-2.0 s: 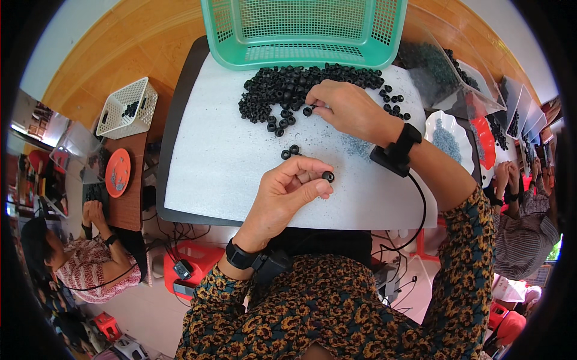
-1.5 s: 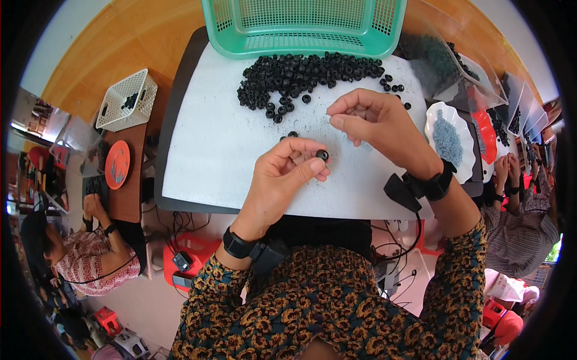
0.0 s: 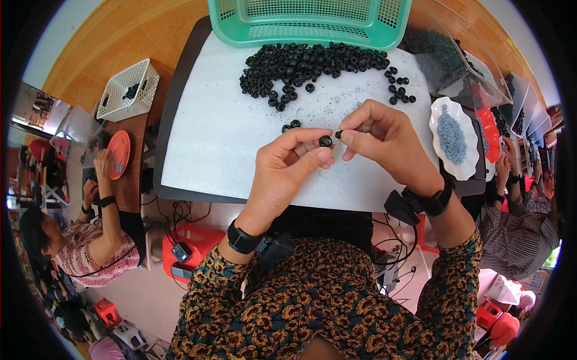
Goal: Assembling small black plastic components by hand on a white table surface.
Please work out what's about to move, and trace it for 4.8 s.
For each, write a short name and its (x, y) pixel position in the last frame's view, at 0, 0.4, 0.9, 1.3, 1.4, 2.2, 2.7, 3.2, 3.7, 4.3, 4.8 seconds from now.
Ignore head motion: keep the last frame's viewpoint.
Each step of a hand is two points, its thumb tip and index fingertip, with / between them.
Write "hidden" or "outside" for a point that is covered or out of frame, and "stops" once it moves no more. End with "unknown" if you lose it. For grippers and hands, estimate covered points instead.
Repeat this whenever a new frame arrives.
black plastic round cap: (325, 141) (330, 145) (330, 147) (343, 164) (344, 165) hidden hidden hidden hidden hidden hidden
black plastic round cap: hidden hidden hidden (301, 133) (301, 133) (301, 133) (301, 130) (315, 145) (286, 137) (297, 136) (311, 144)
small black plastic insert: (339, 134) (336, 144) (337, 147) hidden hidden hidden hidden hidden hidden hidden hidden
left hand: (327, 154)/(328, 135) (332, 158)/(334, 137) (331, 160)/(334, 139) (338, 174)/(351, 154) (340, 173)/(354, 154) (275, 149)/(276, 129) (256, 139)/(255, 117) (309, 155)/(308, 136) (279, 144)/(286, 126) (292, 143)/(295, 126) (312, 154)/(313, 135)
right hand: (346, 137)/(345, 132) (342, 147)/(344, 142) (345, 146)/(346, 143) (356, 165)/(334, 163) (356, 162)/(335, 160) (366, 83)/(360, 86) (304, 141)/(317, 129) (321, 158)/(321, 139) (363, 111)/(362, 105) (335, 116)/(335, 110) (331, 146)/(330, 136)

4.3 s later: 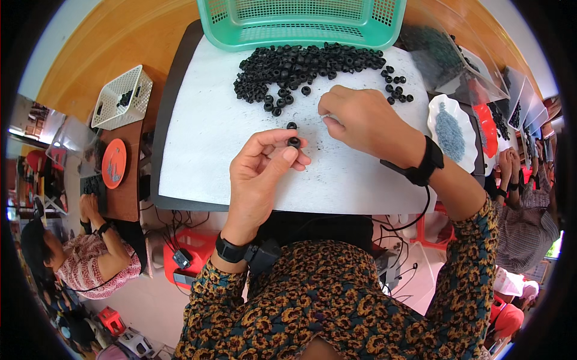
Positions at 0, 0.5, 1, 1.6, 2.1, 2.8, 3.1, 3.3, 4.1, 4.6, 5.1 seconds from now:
black plastic round cap: (294, 142) (309, 150) (298, 143) (303, 150) (303, 151) (300, 146) (310, 147) (327, 146) (328, 144) (331, 151) (351, 166)
small black plastic insert: hidden hidden hidden hidden (315, 84) (312, 133) (320, 142) (339, 141) hidden hidden hidden
left hand: (289, 149)/(291, 131) (309, 159)/(310, 140) (299, 149)/(301, 134) (305, 160)/(305, 144) (308, 162)/(309, 144) (302, 157)/(301, 137) (310, 155)/(309, 136) (322, 155)/(322, 137) (329, 152)/(332, 136) (329, 160)/(333, 141) (340, 172)/(356, 153)
right hand: (331, 119)/(332, 113) (329, 150)/(327, 140) (327, 186)/(298, 168) (332, 85)/(323, 77) (321, 87)/(319, 83) (320, 134)/(313, 128) (327, 142)/(325, 138) (344, 135)/(333, 132) (337, 142)/(340, 134) (348, 145)/(339, 140) (364, 153)/(343, 166)

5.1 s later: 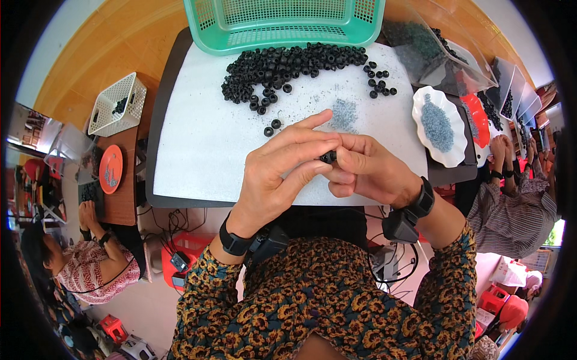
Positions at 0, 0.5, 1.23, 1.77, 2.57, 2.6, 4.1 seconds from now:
black plastic round cap: (328, 157) (353, 89) hidden hidden hidden hidden hidden
black plastic round cap: (276, 124) (277, 125) (277, 126) (282, 137) (289, 156) (288, 154) (288, 147)
left hand: (323, 165)/(337, 146) (303, 152)/(307, 116) (246, 143)/(245, 122) (289, 157)/(290, 142) (289, 163)/(292, 148) (289, 162)/(292, 146) (288, 155)/(290, 140)
right hand: (344, 145)/(325, 159) (379, 87)/(358, 94) (289, 128)/(281, 120) (300, 163)/(291, 150) (318, 106)/(319, 101) (317, 107)/(318, 102) (336, 108)/(333, 103)

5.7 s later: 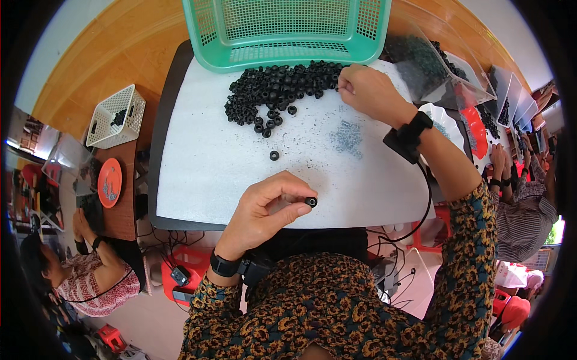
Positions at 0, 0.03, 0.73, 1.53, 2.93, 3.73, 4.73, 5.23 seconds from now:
black plastic round cap: (311, 202) (311, 201) (306, 191) (309, 159) (323, 175) hidden hidden hidden
left hand: (307, 209)/(312, 196) (307, 209)/(312, 196) (303, 200)/(308, 184) (306, 164)/(309, 150) (319, 185)/(330, 166) (268, 167)/(267, 143) (280, 163)/(278, 146) (281, 163)/(284, 148)
right hand: (346, 90)/(347, 88) (347, 90)/(347, 89) (343, 96)/(339, 91) (324, 147)/(320, 146) (331, 170)/(321, 180) (465, 26)/(433, 20) (290, 165)/(289, 149) (350, 96)/(353, 92)

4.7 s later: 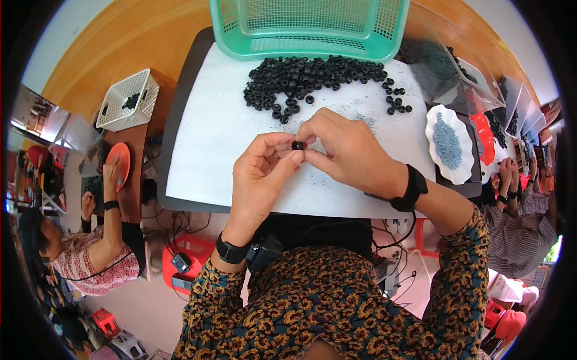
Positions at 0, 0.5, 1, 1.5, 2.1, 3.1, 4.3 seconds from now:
black plastic round cap: (298, 146) (297, 146) (309, 145) (312, 148) (309, 154) (315, 159) (317, 164)
left hand: (297, 153)/(295, 137) (298, 153)/(301, 139) (306, 150)/(309, 136) (309, 154)/(310, 140) (306, 160)/(309, 146) (312, 165)/(314, 153) (315, 173)/(318, 159)
right hand: (306, 156)/(306, 140) (367, 95)/(370, 91) (351, 97)/(351, 96) (323, 148)/(319, 146) (317, 137)/(318, 134) (330, 88)/(320, 77) (329, 95)/(324, 90)

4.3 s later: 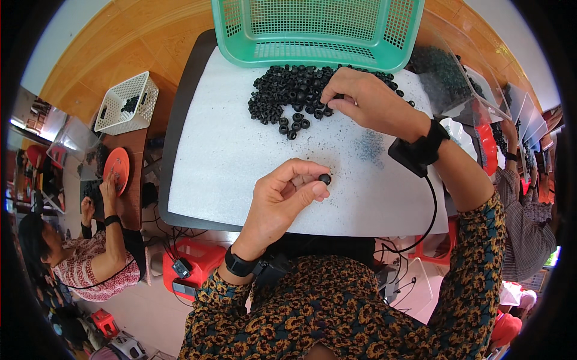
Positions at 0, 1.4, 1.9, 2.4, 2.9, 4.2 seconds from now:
black plastic round cap: (325, 179) (315, 168) (316, 156) (320, 157) (325, 165) hidden
small black plastic insert: hidden (323, 118) (325, 150) (326, 156) (331, 166) hidden
left hand: (323, 187)/(325, 173) (311, 175)/(313, 160) (313, 162)/(315, 146) (316, 163)/(318, 147) (325, 175)/(325, 156) (305, 165)/(304, 142)
right hand: (336, 106)/(331, 101) (330, 126)/(332, 120) (334, 152)/(332, 146) (333, 159)/(332, 153) (338, 162)/(337, 160) (468, 43)/(449, 38)

